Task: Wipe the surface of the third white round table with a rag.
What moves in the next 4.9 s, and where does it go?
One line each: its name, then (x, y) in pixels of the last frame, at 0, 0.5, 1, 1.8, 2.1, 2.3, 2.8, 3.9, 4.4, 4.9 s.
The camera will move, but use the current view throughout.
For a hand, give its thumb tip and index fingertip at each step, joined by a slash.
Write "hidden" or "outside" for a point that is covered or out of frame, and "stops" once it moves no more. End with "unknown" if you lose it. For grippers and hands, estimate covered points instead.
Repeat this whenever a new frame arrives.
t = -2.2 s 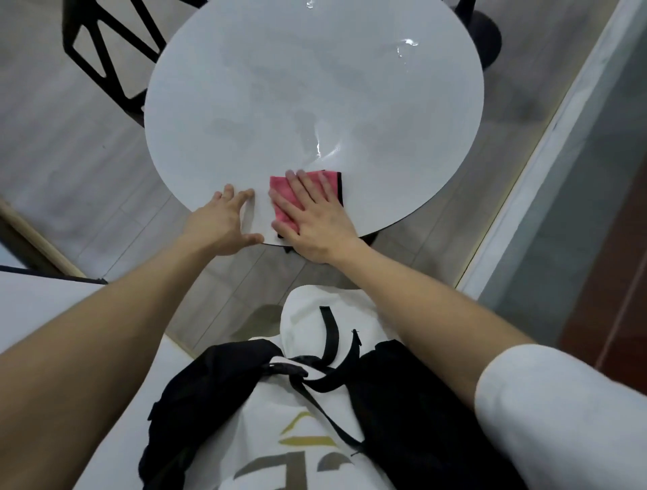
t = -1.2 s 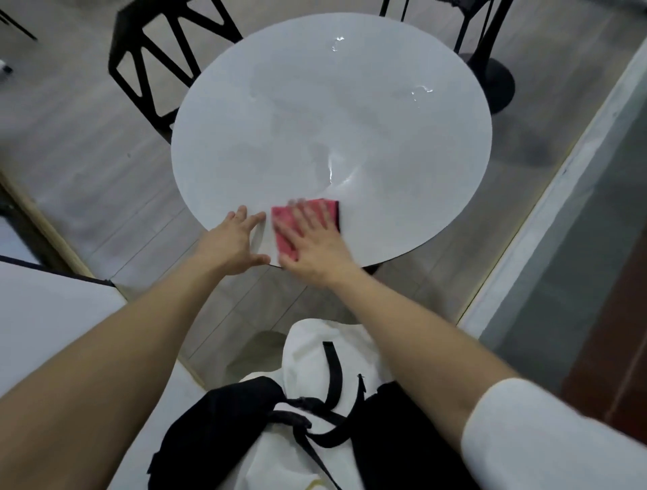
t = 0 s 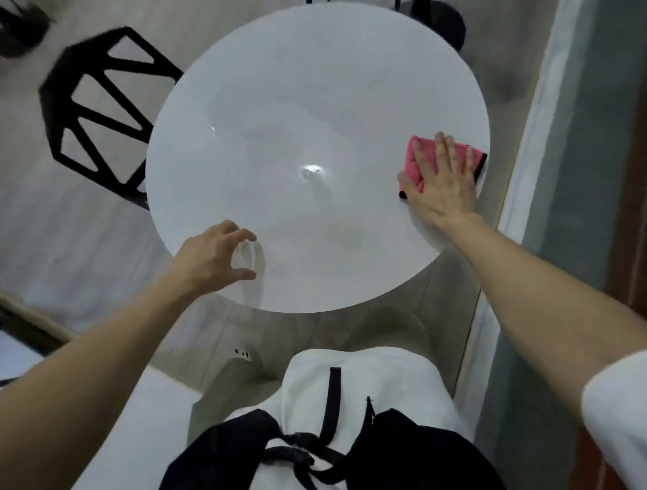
pink rag with black trim: (441, 170) (345, 239) (307, 253) (379, 195) (339, 230) (458, 124) (455, 92) (294, 223) (254, 225) (249, 186)
left hand: (261, 275)/(256, 237) (237, 274)/(217, 220) (238, 274)/(218, 217) (243, 267)/(191, 254) (295, 273)/(224, 235) (346, 253)/(300, 206) (364, 252)/(350, 201) (257, 275)/(210, 238) (232, 276)/(182, 250) (232, 273)/(170, 242)
right hand: (402, 173)/(418, 139) (315, 246)/(325, 209) (284, 270)/(282, 235) (341, 204)/(357, 167) (332, 257)/(307, 228) (430, 138)/(430, 104) (432, 106)/(430, 74) (275, 247)/(265, 212) (232, 245)/(228, 211) (234, 211)/(220, 182)

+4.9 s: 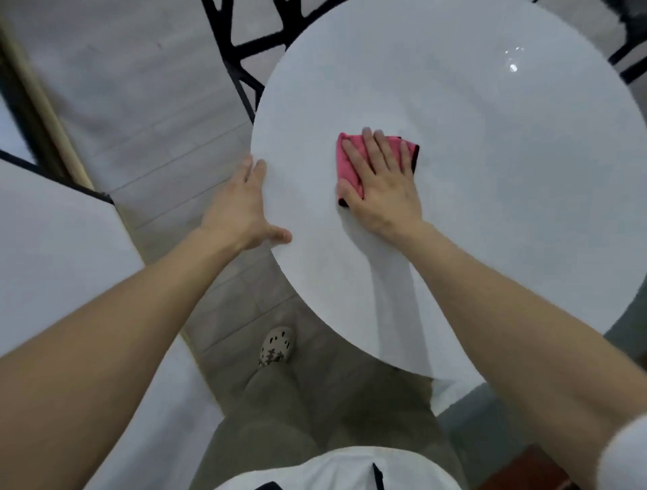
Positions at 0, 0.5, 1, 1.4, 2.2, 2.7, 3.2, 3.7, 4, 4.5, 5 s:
pink rag with black trim: (376, 169) (344, 105) (275, 187) (270, 199) (327, 43) (347, 36) (368, 30) (433, 31) (400, 92) (427, 122) (426, 158)
left hand: (293, 237)/(254, 158) (286, 259)/(279, 255) (292, 277)/(282, 261) (293, 279)/(289, 271) (311, 224)/(252, 162) (340, 192)/(302, 100) (339, 193)/(301, 101) (343, 194)/(306, 99) (345, 192)/(309, 100) (344, 194)/(310, 105) (339, 193)/(309, 105)
right hand: (343, 181)/(350, 139) (318, 135)/(304, 94) (274, 219)/(237, 197) (273, 232)/(235, 218) (305, 70)/(295, 29) (326, 56)/(315, 17) (346, 46)/(338, 10) (404, 42)/(411, 6) (384, 117)/(373, 76) (400, 142)/(402, 100) (406, 179)/(405, 138)

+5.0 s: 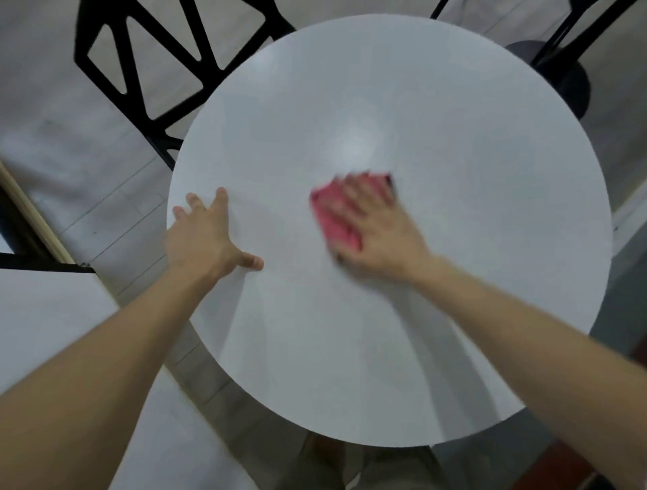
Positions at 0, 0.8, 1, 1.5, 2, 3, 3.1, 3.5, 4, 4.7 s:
pink rag with black trim: (351, 210) (341, 260) (483, 311) (510, 303) (501, 251) (511, 183) (568, 168) (458, 204) (442, 185) (557, 169)
left hand: (268, 263)/(220, 181) (275, 278)/(267, 237) (347, 301)/(331, 250) (387, 328)/(360, 230) (388, 330)/(363, 229) (397, 324)/(362, 215) (397, 324)/(363, 216) (327, 241)/(317, 177) (326, 236)/(337, 141) (364, 207)/(333, 146)
right hand: (334, 236)/(325, 193) (310, 279)/(318, 232) (447, 319)/(467, 275) (479, 314)/(492, 269) (475, 275)/(478, 229) (486, 205)/(484, 161) (534, 172)/(555, 135) (432, 221)/(439, 177) (418, 201)/(425, 160) (514, 161)/(562, 137)

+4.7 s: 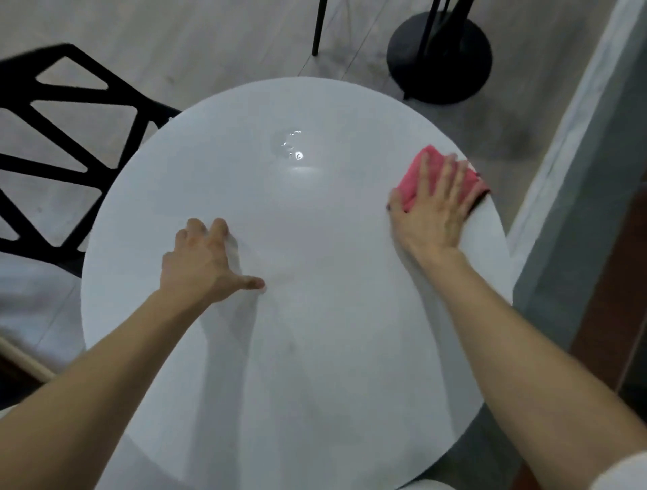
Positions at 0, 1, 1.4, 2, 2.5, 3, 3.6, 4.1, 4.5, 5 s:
pink rag with black trim: (438, 186) (423, 151) (319, 106) (322, 131) (205, 183) (131, 178) (148, 165) (143, 209) (179, 137) (132, 201)
left hand: (272, 284)/(226, 233) (308, 242)/(253, 181) (307, 236)/(250, 175) (218, 278)/(154, 229) (208, 294)/(123, 240) (207, 288)/(117, 237) (209, 289)/(119, 237) (195, 294)/(134, 266) (163, 368)/(130, 360) (164, 374)/(139, 375)
right hand: (398, 190)/(433, 154) (391, 157)/(418, 121) (293, 122)/(293, 85) (300, 153)/(297, 112) (191, 209)/(174, 173) (117, 203)/(100, 177) (136, 188)/(118, 158) (131, 238)/(105, 207) (159, 164)/(151, 124) (122, 232)/(97, 196)

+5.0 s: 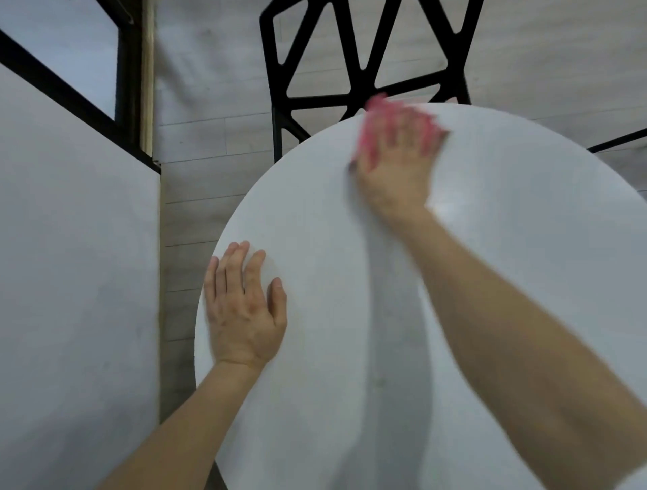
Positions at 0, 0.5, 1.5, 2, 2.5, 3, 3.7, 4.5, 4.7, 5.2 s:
pink rag with black trim: (399, 135) (490, 172) (442, 201) (624, 405) (586, 442) (353, 266) (343, 334) (526, 459) (449, 356) outside
left hand: (269, 274)/(251, 252) (268, 277)/(257, 259) (420, 371)/(414, 284) (408, 369)/(416, 285) (333, 383)/(341, 284) (260, 392)/(258, 341) (224, 406)/(218, 384) (298, 306)/(280, 299) (324, 273)/(310, 263) (350, 287)/(364, 290)
right hand: (365, 148)/(382, 105) (450, 175)/(478, 141) (410, 208)/(430, 170) (578, 371)/(645, 370) (546, 420)/(594, 396) (315, 269)/(341, 230) (305, 334)/(339, 295) (491, 422)/(552, 426) (415, 329)/(468, 316) (380, 479)/outside

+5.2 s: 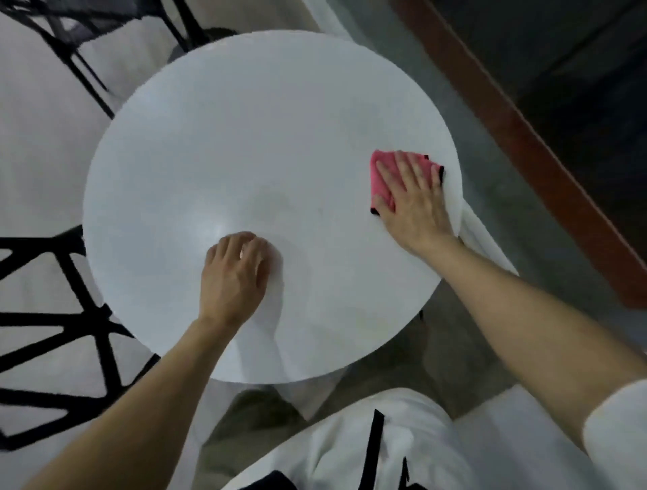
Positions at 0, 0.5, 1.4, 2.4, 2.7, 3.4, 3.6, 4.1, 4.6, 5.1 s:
pink rag with black trim: (405, 183) (369, 294) (432, 201) (210, 344) (225, 366) outside outside outside outside (285, 475)
left hand: (260, 258)/(259, 247) (255, 336)/(262, 264) (256, 334)/(261, 264) (92, 336)/(105, 321) (124, 373)/(132, 363) outside outside outside/(440, 477) outside (265, 456)/(284, 429)
right hand: (379, 193)/(387, 156) (341, 308)/(352, 265) (403, 206)/(420, 172) (185, 362)/(199, 321) (222, 385)/(214, 343) outside outside outside outside outside/(348, 480)

